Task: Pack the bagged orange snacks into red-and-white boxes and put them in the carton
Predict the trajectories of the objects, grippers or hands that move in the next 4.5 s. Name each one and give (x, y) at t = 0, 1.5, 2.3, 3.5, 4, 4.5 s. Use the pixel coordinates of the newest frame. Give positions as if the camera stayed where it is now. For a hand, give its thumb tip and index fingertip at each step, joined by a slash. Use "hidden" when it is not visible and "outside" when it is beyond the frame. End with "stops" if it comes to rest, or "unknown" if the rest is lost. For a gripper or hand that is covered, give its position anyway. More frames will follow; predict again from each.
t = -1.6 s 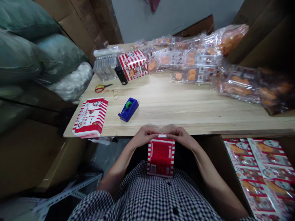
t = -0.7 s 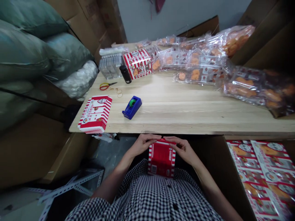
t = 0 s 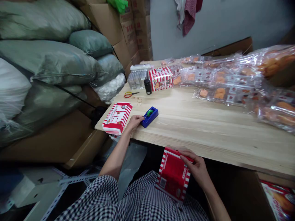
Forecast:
red-and-white snack box: (174, 173) (188, 136) outside outside hidden hidden
left hand: (146, 118)/(144, 120) (184, 132)/(175, 119) (225, 187)/(263, 200) unknown
right hand: (182, 156)/(179, 153) (192, 142)/(185, 132) outside outside unknown

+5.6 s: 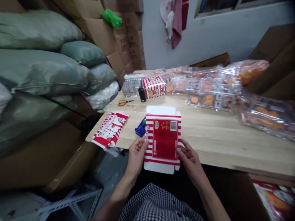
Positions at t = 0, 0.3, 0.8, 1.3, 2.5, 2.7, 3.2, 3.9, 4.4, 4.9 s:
red-and-white snack box: (163, 139) (174, 154) (177, 163) (182, 148) (184, 162) (185, 166) (181, 175) (181, 182) (182, 181) (182, 178)
left hand: (145, 140)/(145, 140) (164, 143)/(163, 133) (175, 151)/(177, 153) (175, 136)/(177, 132) (178, 162)/(178, 157) (176, 158)/(176, 150) (170, 151)/(172, 150) (169, 153)/(168, 150) (171, 149)/(169, 155) (173, 147)/(172, 141)
right hand: (180, 149)/(177, 139) (187, 161)/(181, 152) (183, 167)/(183, 147) (177, 160)/(192, 142) (187, 164)/(187, 152) (186, 162)/(187, 155) (181, 173)/(180, 165) (194, 159)/(190, 156) (191, 155)/(191, 159) (192, 151)/(189, 144)

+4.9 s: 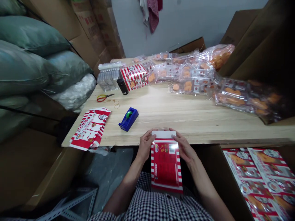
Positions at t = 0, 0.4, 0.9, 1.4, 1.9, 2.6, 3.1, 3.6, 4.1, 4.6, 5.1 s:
red-and-white snack box: (166, 163) (167, 167) (169, 170) (168, 167) (169, 171) (170, 170) (171, 172) (170, 175) (173, 165) (178, 171) (171, 165)
left hand: (156, 136)/(156, 131) (158, 144)/(160, 138) (163, 148)/(163, 144) (163, 144)/(166, 139) (161, 145)/(166, 146) (166, 145)/(167, 148) (164, 148)/(167, 148) (162, 159)/(168, 148) (161, 166)/(171, 159) (163, 173)/(175, 169) (159, 159)/(168, 154)
right hand: (174, 136)/(171, 130) (175, 141)/(175, 139) (173, 146)/(176, 146) (176, 144)/(171, 139) (177, 148)/(174, 149) (175, 147)/(170, 144) (176, 149)/(169, 147) (178, 157)/(172, 147) (181, 156)/(176, 147) (182, 163)/(175, 152) (178, 165)/(171, 153)

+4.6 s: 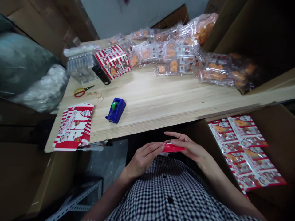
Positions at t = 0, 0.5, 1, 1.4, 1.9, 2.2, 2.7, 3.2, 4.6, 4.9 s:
red-and-white snack box: (170, 150) (163, 146) (154, 151) (155, 153) (158, 148) (163, 143) (159, 136) (162, 124) (155, 137) (158, 120)
left hand: (156, 154)/(166, 149) (151, 143)/(158, 137) (148, 136)/(152, 126) (147, 139)/(149, 132) (142, 133)/(143, 123) (109, 115)/(108, 116) (105, 116)/(106, 120) (107, 124)/(107, 128) (139, 120)/(134, 108) (105, 116)/(103, 114)
right hand: (172, 142)/(166, 134) (168, 145)/(161, 136) (162, 133)/(154, 127) (162, 138)/(155, 131) (162, 135)/(158, 133) (168, 131)/(167, 129) (165, 128)/(165, 126) (171, 120)/(174, 117) (161, 117)/(163, 115) (172, 104)/(173, 106)

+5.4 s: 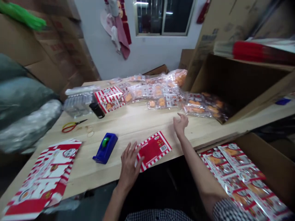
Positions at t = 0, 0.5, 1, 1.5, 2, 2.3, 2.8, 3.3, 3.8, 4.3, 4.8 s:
red-and-white snack box: (153, 150) (143, 141) (143, 141) (140, 146) (142, 146) (144, 152) (147, 159) (146, 155) (133, 161) (143, 155) (140, 153)
clear bag of orange snacks: (195, 106) (192, 103) (182, 102) (101, 162) (91, 174) (106, 184) (111, 190) (112, 171) (119, 158) (140, 154) (136, 152)
left hand: (141, 158)/(142, 147) (138, 152)/(136, 140) (140, 145)/(128, 132) (103, 167)/(99, 161) (94, 180)/(92, 176) (105, 188)/(107, 184) (113, 190)/(115, 188) (108, 169)/(111, 162) (124, 159)/(130, 154) (136, 158)/(138, 147) (132, 147)/(133, 144)
right hand: (174, 118)/(177, 114) (188, 106)/(191, 104) (196, 96)/(193, 96) (150, 148)/(146, 127) (144, 159)/(131, 137) (146, 166)/(133, 143) (150, 174)/(133, 152) (146, 168)/(135, 145) (133, 171)/(138, 140) (147, 153)/(161, 132) (153, 139)/(153, 143)

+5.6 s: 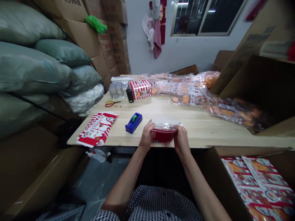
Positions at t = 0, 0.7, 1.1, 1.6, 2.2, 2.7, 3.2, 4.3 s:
red-and-white snack box: (164, 133) (161, 173) (160, 169) (160, 169) (162, 170) (161, 166) (160, 172) (160, 171)
clear bag of orange snacks: (164, 127) (161, 162) (160, 158) (160, 158) hidden hidden hidden hidden
left hand: (154, 124)/(156, 120) (156, 161)/(157, 158) (151, 155)/(153, 155) (153, 156)/(154, 158) (153, 156)/(159, 155) (155, 153)/(158, 151) (155, 158)/(158, 157) (156, 163)/(161, 154)
right hand: (176, 125)/(175, 127) (167, 161)/(166, 159) (167, 157)/(166, 155) (172, 155)/(169, 155) (172, 158)/(170, 157) (169, 153)/(167, 152) (168, 157)/(167, 160) (167, 164)/(161, 154)

